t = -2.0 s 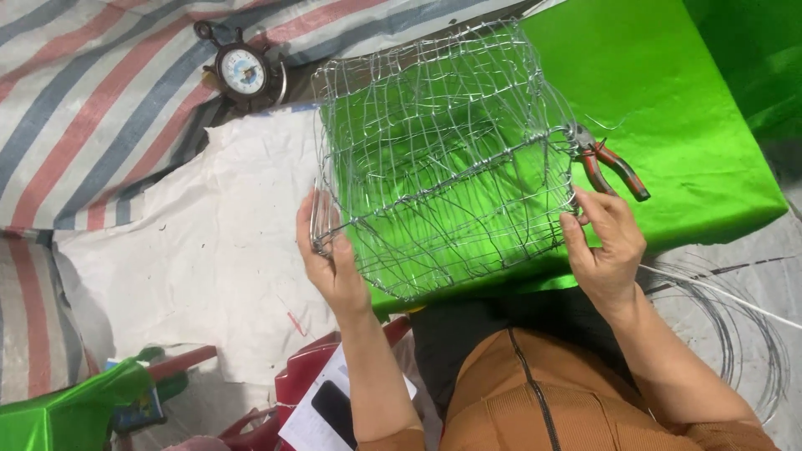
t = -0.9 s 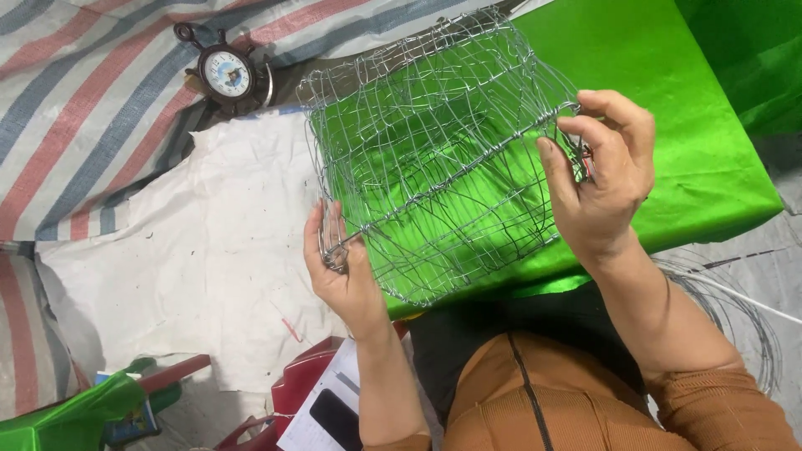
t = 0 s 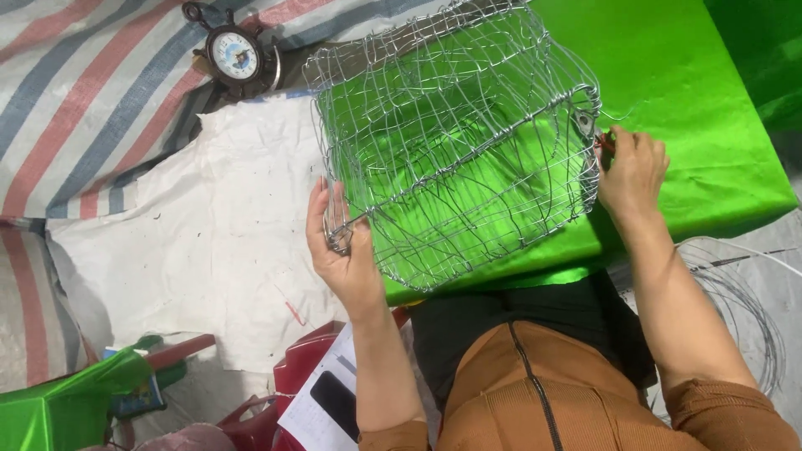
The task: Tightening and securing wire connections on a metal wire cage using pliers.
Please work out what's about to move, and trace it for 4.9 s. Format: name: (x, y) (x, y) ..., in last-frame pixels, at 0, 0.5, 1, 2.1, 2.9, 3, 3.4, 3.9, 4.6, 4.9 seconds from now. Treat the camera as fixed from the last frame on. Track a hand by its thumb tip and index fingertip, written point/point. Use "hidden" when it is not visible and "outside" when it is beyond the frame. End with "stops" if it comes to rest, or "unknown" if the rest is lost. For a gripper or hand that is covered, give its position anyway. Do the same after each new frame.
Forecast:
metal wire cage: (454, 140) (455, 145) (464, 145) (465, 143) (473, 148) (474, 147) (470, 148) (461, 149) (462, 132) (463, 129)
red and black pliers: (604, 142) (685, 146) (539, 301) (388, 309) (416, 334) (418, 339) (410, 348) (477, 315) (621, 269) (710, 164)
left hand: (364, 224)/(325, 195) (372, 225)/(331, 192) (380, 230)/(344, 189) (392, 228)/(355, 187) (402, 240)/(367, 199) (403, 241)/(368, 200) (402, 242)/(363, 200) (388, 240)/(359, 211) (381, 226)/(357, 196) (380, 226)/(357, 193)
right hand: (597, 153)/(615, 129) (728, 126)/(684, 112) (571, 277)/(527, 261) (477, 289)/(470, 248) (491, 294)/(485, 250) (491, 293)/(485, 251) (488, 294)/(482, 256) (536, 299)/(513, 266) (604, 263)/(583, 225) (624, 178)/(651, 124)

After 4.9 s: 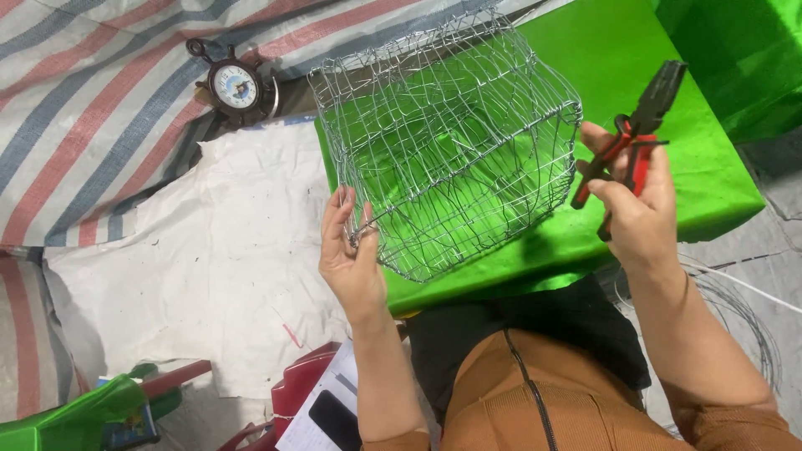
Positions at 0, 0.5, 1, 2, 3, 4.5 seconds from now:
metal wire cage: (447, 142) (429, 139) (444, 111) (423, 93) (422, 102) (424, 107)
red and black pliers: (630, 145) (597, 140) (607, 154) (608, 204) (557, 207) (522, 153)
left hand: (374, 234)/(351, 202) (355, 233)/(326, 205) (356, 214)/(337, 170) (451, 189)/(431, 163) (448, 177)/(426, 151) (439, 182)/(439, 200)
right hand: (595, 182)/(614, 132) (563, 178)/(574, 136) (568, 185)/(589, 160) (577, 219)/(571, 208) (558, 234)/(557, 216) (519, 175)/(532, 156)

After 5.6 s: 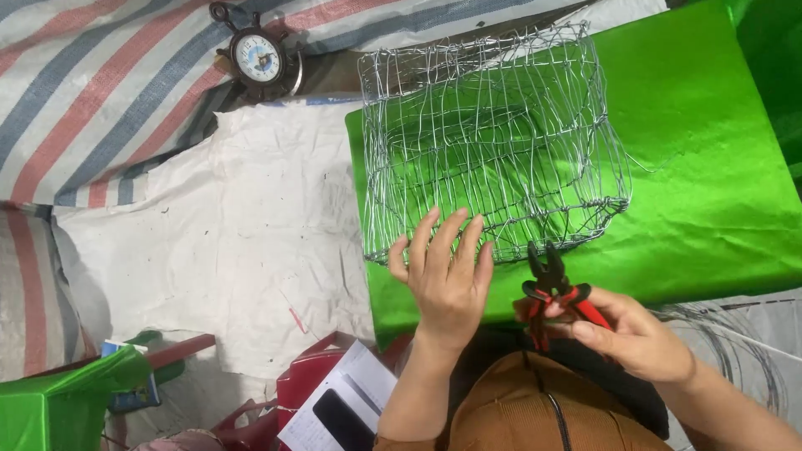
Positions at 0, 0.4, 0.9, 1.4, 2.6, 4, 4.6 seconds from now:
red and black pliers: (555, 296) (518, 282) (517, 278) (509, 278) (515, 282) (570, 318) (603, 293)
left hand: (486, 235)/(479, 221) (473, 242)/(478, 222) (475, 237)/(487, 214) (477, 237)/(484, 213) (478, 240)/(487, 220) (492, 249)/(484, 229) (522, 267)/(525, 257)
right hand: (573, 333)/(539, 304) (532, 307)/(508, 294) (535, 299)/(515, 303) (519, 298)/(493, 270) (529, 301)/(493, 296) (590, 336)/(549, 338) (600, 312)/(595, 303)

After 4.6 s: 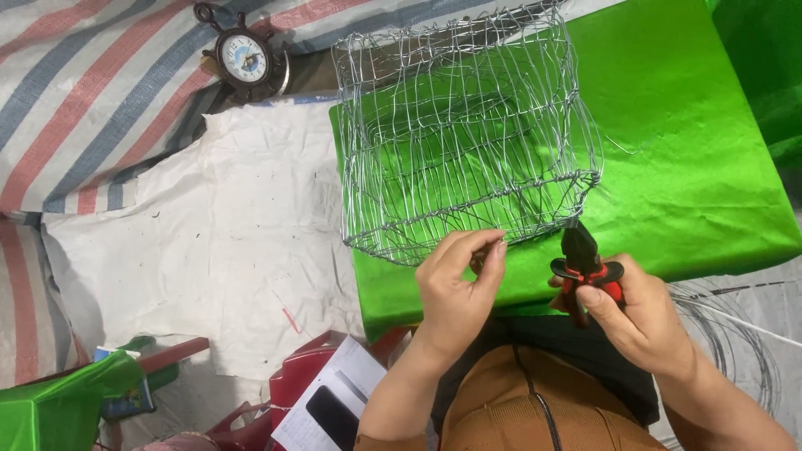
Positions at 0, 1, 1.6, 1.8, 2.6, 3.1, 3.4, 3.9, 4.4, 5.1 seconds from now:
red and black pliers: (585, 272) (490, 272) (491, 265) (502, 260) (490, 262) (490, 261) (499, 260) (488, 257) (483, 258) (496, 264)
left hand: (500, 244)/(504, 234) (483, 319)/(475, 294) (501, 321)/(480, 273) (518, 323)/(496, 280) (452, 210)/(464, 187) (464, 213)/(465, 187) (474, 217)/(474, 194) (478, 213)/(476, 189) (418, 116)/(437, 93) (446, 111)/(450, 113)
right hand: (583, 291)/(579, 283) (500, 278)/(486, 288) (498, 265)/(482, 284) (502, 268)/(474, 271) (475, 295)/(468, 262) (482, 299)/(481, 275) (503, 302)/(491, 275) (470, 291)/(470, 272) (463, 276)/(458, 254) (481, 299)/(477, 258)

